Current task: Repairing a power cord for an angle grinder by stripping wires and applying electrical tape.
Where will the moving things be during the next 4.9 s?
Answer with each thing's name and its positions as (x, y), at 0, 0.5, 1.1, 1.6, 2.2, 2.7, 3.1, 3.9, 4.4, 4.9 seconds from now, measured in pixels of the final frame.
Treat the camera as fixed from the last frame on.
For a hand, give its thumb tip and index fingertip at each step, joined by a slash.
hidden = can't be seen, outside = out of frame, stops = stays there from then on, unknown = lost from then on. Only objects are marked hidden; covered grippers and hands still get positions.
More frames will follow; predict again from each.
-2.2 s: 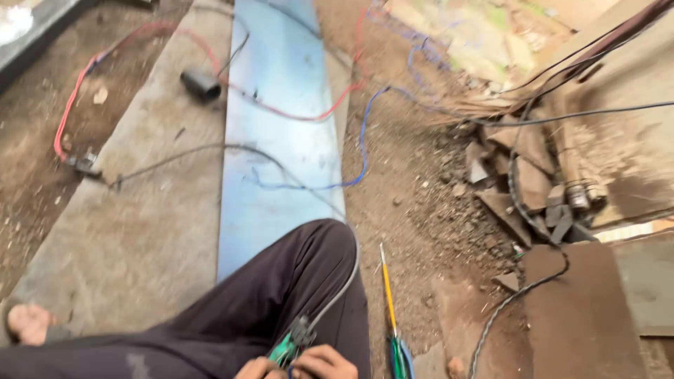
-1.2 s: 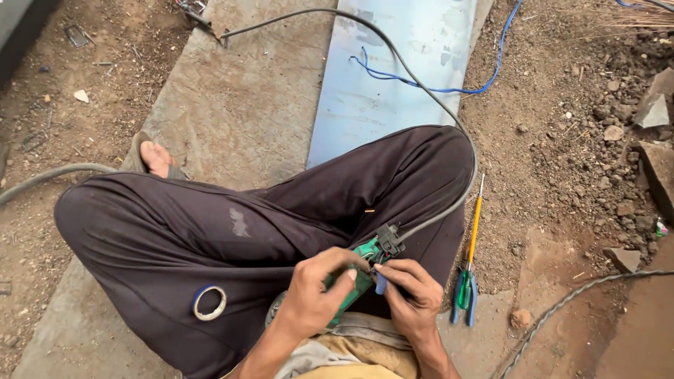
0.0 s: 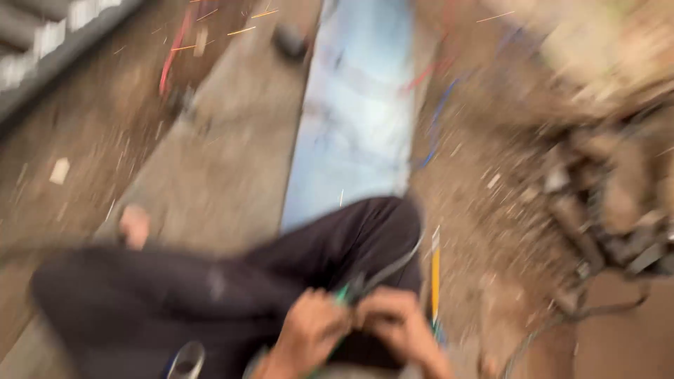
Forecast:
green angle grinder: (332, 316) (317, 319) (314, 319) (317, 323) (327, 333) (328, 330) (329, 328) (321, 324) (327, 333) (326, 337)
strip of blue electrical tape: hidden (347, 305) (339, 310) (343, 319) (348, 330) (353, 317) hidden hidden hidden (342, 318)
left hand: (347, 330)/(343, 324) (350, 320)/(343, 313) (339, 318)/(330, 311) (337, 316)/(334, 313) (342, 318)/(334, 318) (350, 325)/(345, 315) (341, 320)/(341, 313) (345, 327)/(345, 309) (346, 323)/(340, 314) (339, 311)/(337, 319)
right hand: (362, 326)/(360, 319) (358, 306)/(361, 291) (346, 321)/(345, 307) (340, 333)/(350, 315) (346, 330)/(355, 320) (351, 317)/(353, 310) (348, 309)/(349, 305) (351, 328)/(348, 307) (348, 332)/(351, 308) (345, 324)/(355, 309)

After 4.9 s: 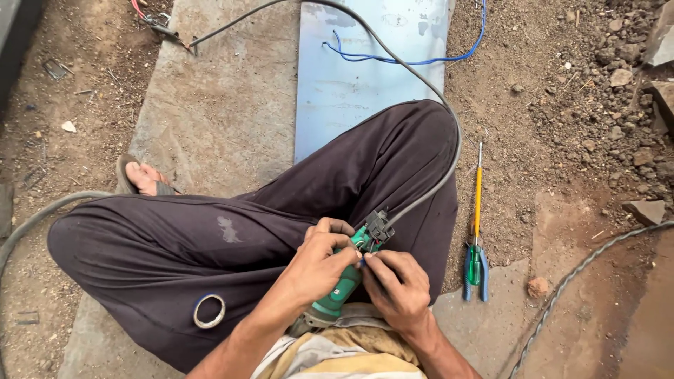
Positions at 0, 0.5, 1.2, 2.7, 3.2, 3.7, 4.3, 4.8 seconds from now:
green angle grinder: (342, 282) (342, 282) (337, 278) (342, 275) (351, 238) hidden hidden (325, 262)
grey power cord: (421, 78) (421, 78) (421, 78) (416, 60) (423, 49) (423, 49) (423, 49) (471, 16)
strip of blue electrical tape: (359, 262) hidden hidden (380, 259) hidden hidden hidden hidden
left hand: (356, 255)/(356, 262) (360, 270)/(356, 261) (354, 256)/(349, 257) (371, 262)/(360, 231) (352, 247)/(352, 222) (203, 153)/(195, 144) (203, 141)/(195, 127) (225, 141)/(218, 128)
right hand: (363, 268)/(370, 255) (368, 266)/(367, 252) (364, 266)/(363, 252) (416, 205)/(427, 192) (437, 34)/(452, 30) outside outside outside

